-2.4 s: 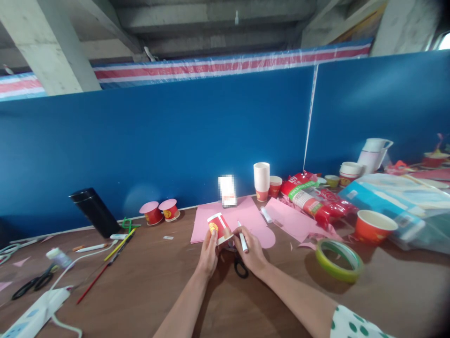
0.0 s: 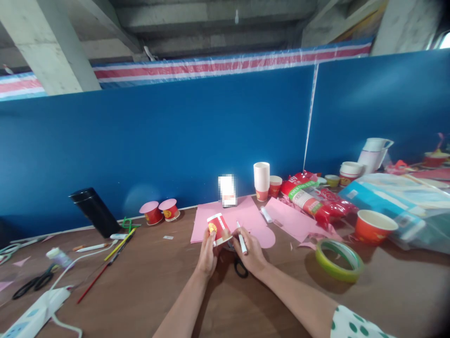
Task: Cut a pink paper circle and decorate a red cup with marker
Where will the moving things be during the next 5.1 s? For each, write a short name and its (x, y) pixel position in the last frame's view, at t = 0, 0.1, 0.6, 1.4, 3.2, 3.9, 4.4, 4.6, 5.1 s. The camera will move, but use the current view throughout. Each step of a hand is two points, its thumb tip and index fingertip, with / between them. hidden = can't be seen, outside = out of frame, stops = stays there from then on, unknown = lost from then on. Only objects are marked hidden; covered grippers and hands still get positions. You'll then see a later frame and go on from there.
white marker: (241, 240) (241, 240) (242, 240) (242, 240) (248, 233) stops
right hand: (235, 238)/(233, 239) (235, 238)/(233, 239) (235, 238)/(233, 239) (236, 238)/(234, 239) (242, 229)/(238, 224) (241, 228)/(236, 225) (242, 229)/(238, 226) (242, 229)/(237, 227) (240, 231)/(234, 228)

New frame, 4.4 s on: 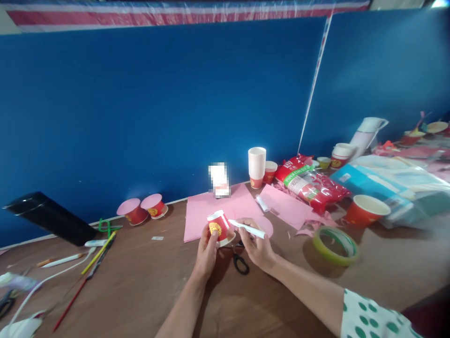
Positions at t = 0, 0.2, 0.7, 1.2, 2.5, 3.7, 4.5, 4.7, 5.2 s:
right hand: (241, 228)/(236, 225) (242, 228)/(235, 226) (239, 230)/(233, 227) (238, 231)/(230, 228) (236, 232)/(229, 227) (236, 234)/(229, 232) (237, 231)/(230, 227) stops

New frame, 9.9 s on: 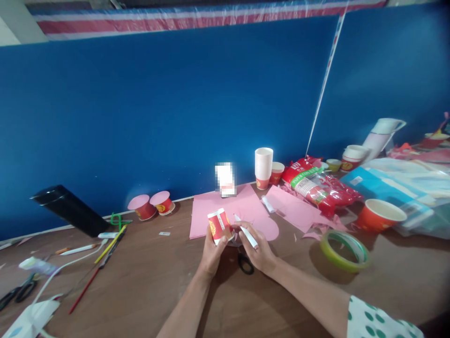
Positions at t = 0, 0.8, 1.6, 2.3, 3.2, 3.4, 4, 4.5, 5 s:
left hand: (228, 236)/(222, 221) (224, 232)/(218, 220) (208, 227)/(221, 219) (211, 226)/(223, 218) (219, 229)/(222, 222) (219, 228)/(223, 221) (219, 230)/(223, 221) (223, 231)/(224, 221) (223, 231)/(224, 222)

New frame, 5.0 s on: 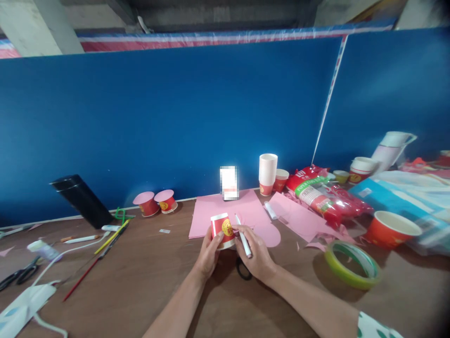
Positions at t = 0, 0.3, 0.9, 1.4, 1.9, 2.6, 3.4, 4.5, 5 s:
white marker: (243, 238) (244, 237) (256, 236) (251, 238) (248, 239) stops
left hand: (223, 230)/(224, 223) (222, 232)/(223, 224) (214, 226)/(220, 225) (213, 224)/(221, 223) (219, 227)/(224, 225) stops
right hand: (238, 239)/(231, 228) (238, 239)/(231, 228) (246, 236)/(240, 234) (243, 236)/(238, 239) (242, 240)/(238, 242) (241, 241)/(234, 240) (239, 241)/(231, 241) (238, 241)/(230, 240) (239, 240)/(234, 245)

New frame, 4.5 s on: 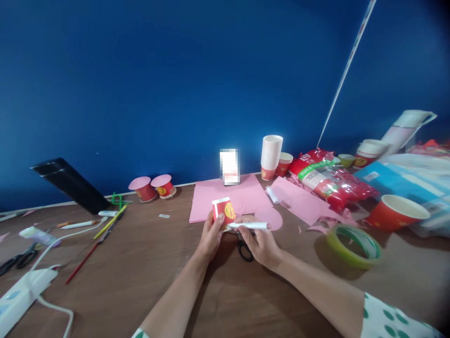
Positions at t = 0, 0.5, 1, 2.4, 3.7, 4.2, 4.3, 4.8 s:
right hand: (240, 226)/(232, 225) (242, 226)/(237, 230) (242, 225)/(237, 230) (243, 223)/(239, 230) (245, 221)/(242, 228) stops

